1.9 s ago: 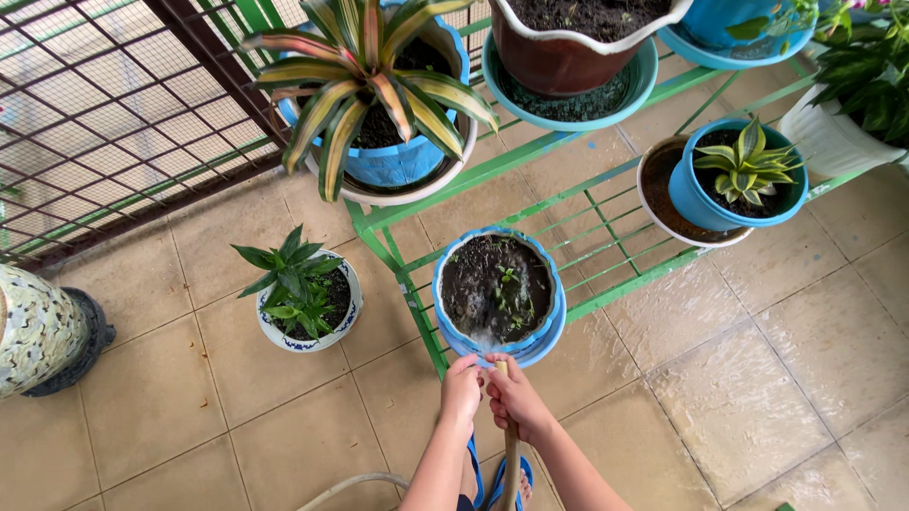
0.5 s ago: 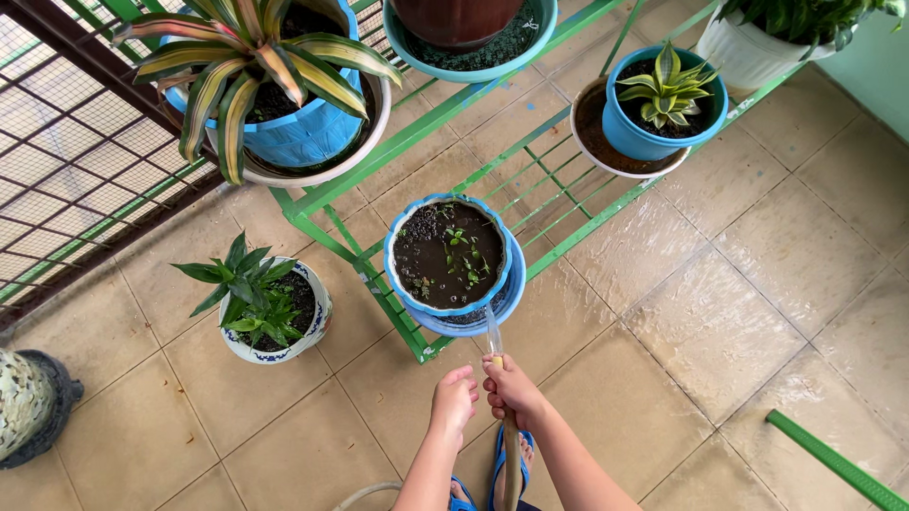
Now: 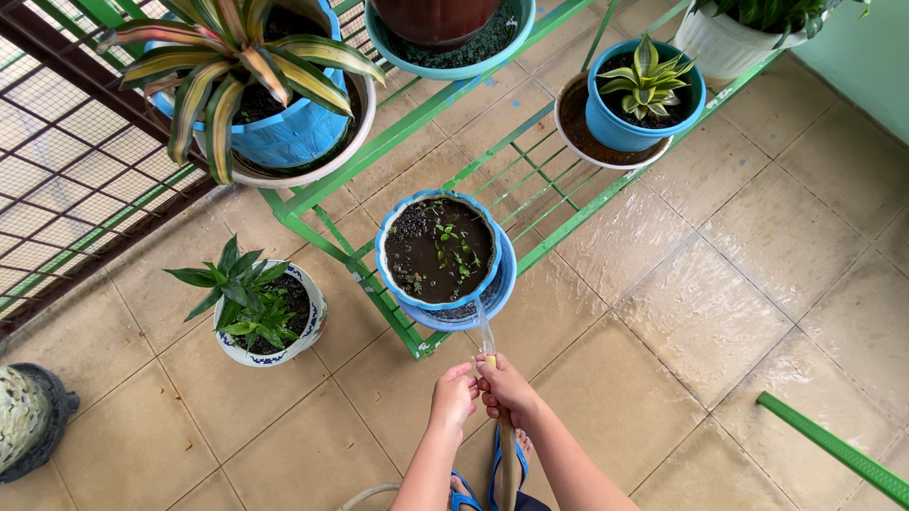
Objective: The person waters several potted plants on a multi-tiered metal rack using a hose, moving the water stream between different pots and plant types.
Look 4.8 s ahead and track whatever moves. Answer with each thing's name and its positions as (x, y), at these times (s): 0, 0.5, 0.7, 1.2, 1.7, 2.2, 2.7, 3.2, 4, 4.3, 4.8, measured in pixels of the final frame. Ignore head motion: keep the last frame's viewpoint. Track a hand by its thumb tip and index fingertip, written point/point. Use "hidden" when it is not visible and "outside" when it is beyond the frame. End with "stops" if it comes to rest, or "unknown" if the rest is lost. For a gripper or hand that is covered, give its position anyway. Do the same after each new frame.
beige garden hose: (507, 443) (506, 436) (507, 435) (507, 436) (510, 432) (503, 433) (491, 435) (415, 390) (267, 191) (268, 190) (270, 197)
left hand: (469, 378)/(471, 364) (467, 371)/(469, 357) (468, 370)/(470, 355) (469, 370)/(473, 356) (472, 371)/(477, 358) (465, 375)/(470, 361) (450, 373)/(458, 361) (326, 228)/(353, 218) (247, 84)/(264, 98) (255, 99)/(269, 107) (239, 107)/(263, 112)
right hand: (478, 364)/(476, 359) (480, 356)/(477, 347) (480, 354)/(478, 346) (480, 355)/(477, 346) (483, 356)/(480, 347) (475, 360)/(472, 351) (457, 362)/(455, 352) (347, 287)/(344, 278) (212, 86)/(216, 88) (233, 98)/(235, 96) (231, 105)/(233, 100)

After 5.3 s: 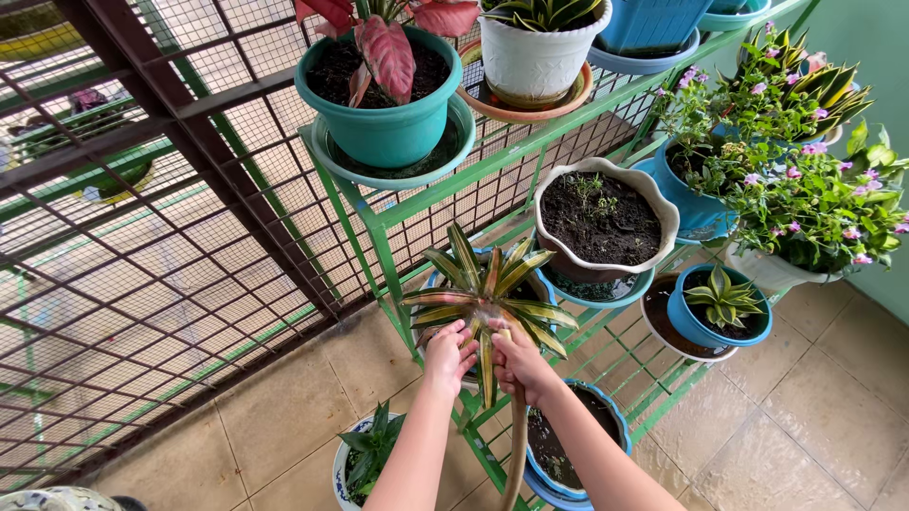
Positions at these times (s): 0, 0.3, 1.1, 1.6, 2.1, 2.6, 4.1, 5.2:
beige garden hose: (518, 422) (519, 448) (523, 454) (516, 448) (457, 314) (375, 137) (375, 179) (411, 251)
left hand: (460, 336)/(463, 322) (458, 354)/(460, 338) (469, 356)/(471, 337) (472, 342)/(476, 325) (401, 170)/(412, 156) (364, 28)/(376, 16) (354, 85)/(367, 74) (377, 168)/(388, 164)
right hand: (493, 339)/(486, 328) (493, 369)/(487, 358) (495, 369)/(490, 358) (491, 369)/(484, 353) (420, 215)/(419, 217) (364, 46)/(361, 31) (353, 106)/(361, 86) (392, 192)/(404, 169)

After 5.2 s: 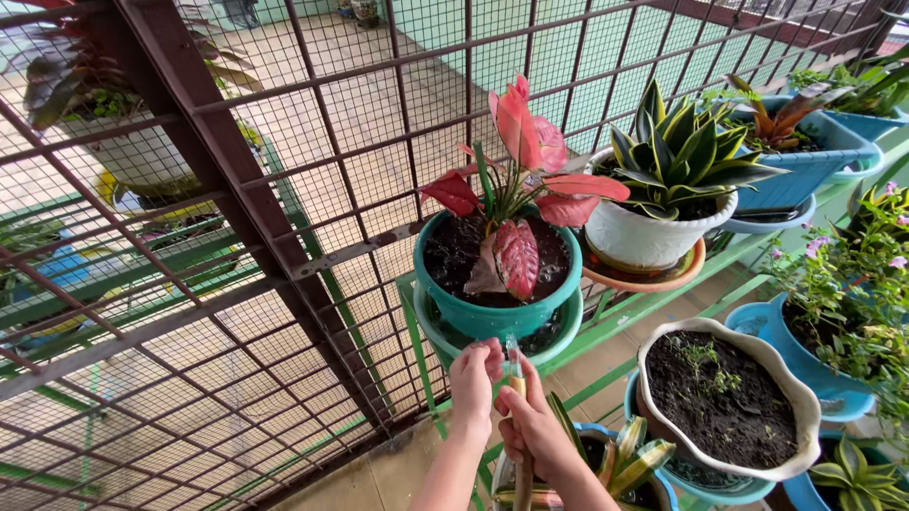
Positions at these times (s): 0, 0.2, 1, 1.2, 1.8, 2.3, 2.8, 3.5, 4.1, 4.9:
beige garden hose: (524, 466) (538, 475) outside outside outside outside outside outside outside outside
left hand: (481, 346)/(493, 342) (504, 350)/(517, 348) outside outside outside outside outside outside outside outside
right hand: (505, 392)/(514, 355) (520, 399)/(526, 363) outside outside outside outside outside outside outside outside

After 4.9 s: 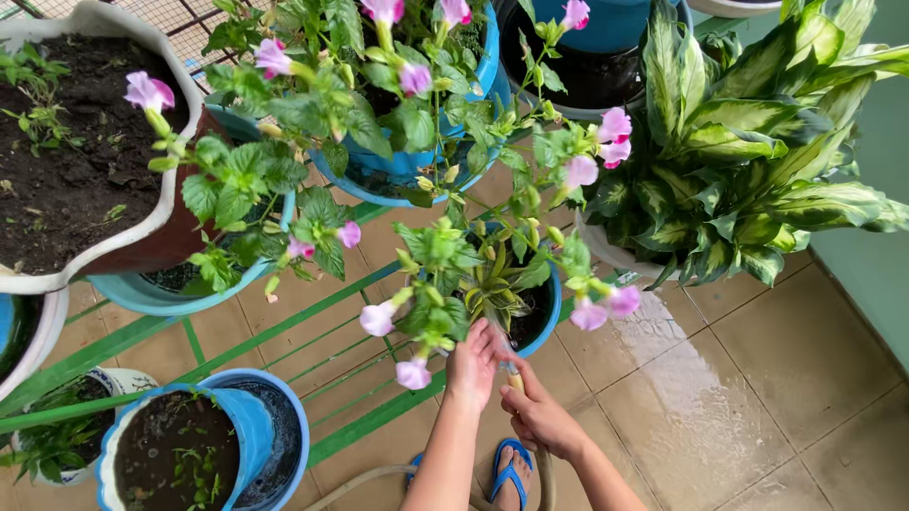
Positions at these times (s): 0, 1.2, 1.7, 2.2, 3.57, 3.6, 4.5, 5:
beige garden hose: (543, 461) (555, 500) (517, 475) (625, 486) (772, 388) (769, 391) (765, 461) (763, 493)
left hand: (473, 329)/(485, 321) (489, 363)/(500, 353) (481, 397)/(491, 390) (591, 365)/(611, 357) (665, 229)/(665, 220) (662, 231)/(663, 222) (692, 285)/(693, 271) (703, 310)/(706, 296)
right hand: (503, 391)/(501, 358) (516, 433)/(513, 398) (506, 483)/(502, 442) (606, 496)/(605, 435) (758, 282)/(729, 247) (750, 287)/(722, 253) (765, 352)/(746, 314) (766, 388)/(745, 349)

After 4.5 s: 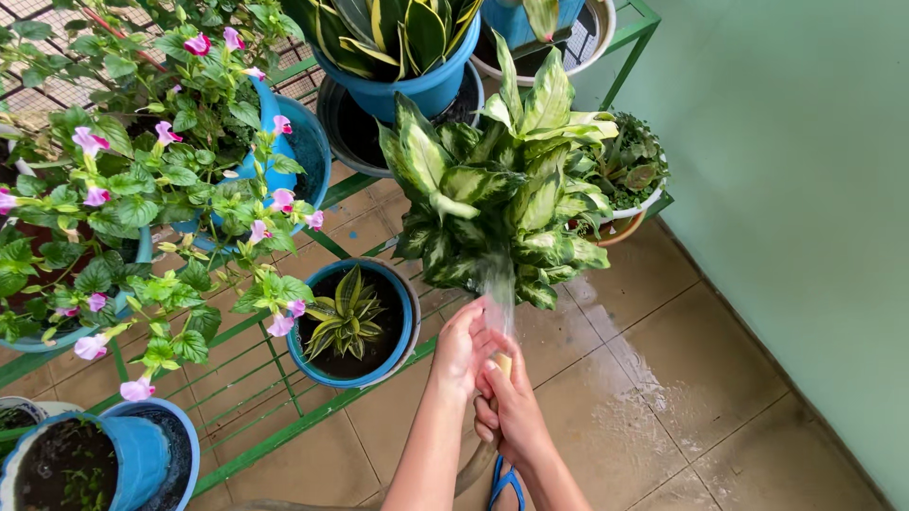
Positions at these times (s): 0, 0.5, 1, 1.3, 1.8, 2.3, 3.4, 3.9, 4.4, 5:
beige garden hose: (481, 457) (482, 485) (438, 453) (453, 430) (453, 410) (469, 459) (539, 414) outside outside (832, 347)
left hand: (474, 311)/(486, 298) (484, 332)/(498, 319) (449, 248)/(470, 235) (499, 213)/(523, 206) (468, 230)/(491, 220) (485, 291)/(502, 287) (509, 288)/(522, 278) (646, 320)/(659, 301) (894, 355)/(887, 337) (757, 242)/(757, 238)
right hand: (490, 366)/(493, 334) (492, 396)/(495, 364) (448, 355)/(452, 315) (478, 331)/(491, 290) (475, 319)/(484, 280) (479, 373)/(481, 346) (524, 415)/(515, 377) outside/(783, 487) outside (835, 271)/(814, 244)

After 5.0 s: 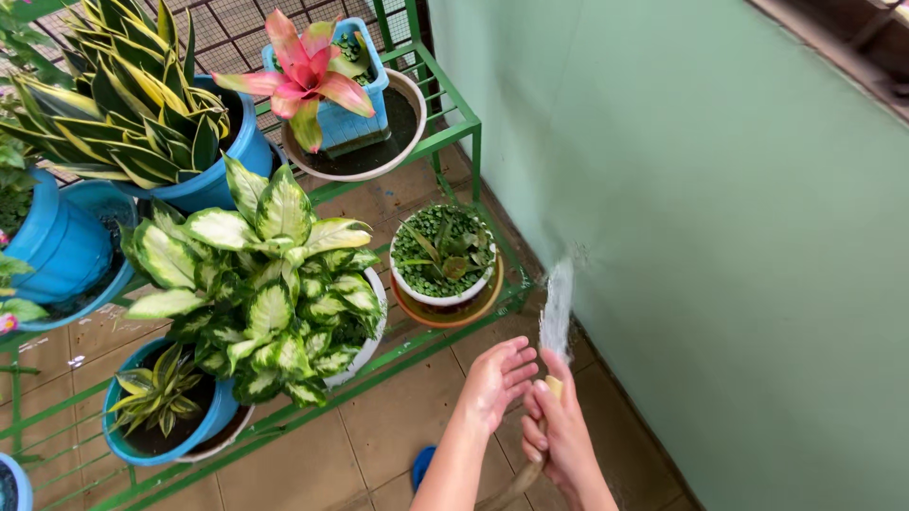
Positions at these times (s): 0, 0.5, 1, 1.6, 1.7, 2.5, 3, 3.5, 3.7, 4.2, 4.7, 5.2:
beige garden hose: (528, 473) (452, 388) (449, 372) (447, 375) (444, 376) (357, 238) (314, 220) (308, 198) (310, 193) (332, 192) (327, 193) (313, 202)
left hand: (509, 347)/(524, 340) (440, 280)/(453, 276) (433, 289)/(444, 285) (429, 295)/(440, 291) (429, 294)/(441, 290) (337, 168)/(356, 156) (298, 131)/(315, 125) (304, 127)/(319, 126) (306, 124)/(323, 123) (335, 123)/(353, 123) (333, 131)/(350, 128) (311, 139)/(326, 137)
right hand: (543, 389)/(545, 356) (438, 329)/(438, 311) (435, 316)/(436, 304) (437, 319)/(438, 306) (433, 320)/(433, 307) (337, 236)/(338, 215) (295, 141)/(298, 129) (288, 122)/(292, 113) (295, 116)/(301, 108) (324, 119)/(335, 109) (316, 121)/(329, 107) (291, 130)/(298, 117)

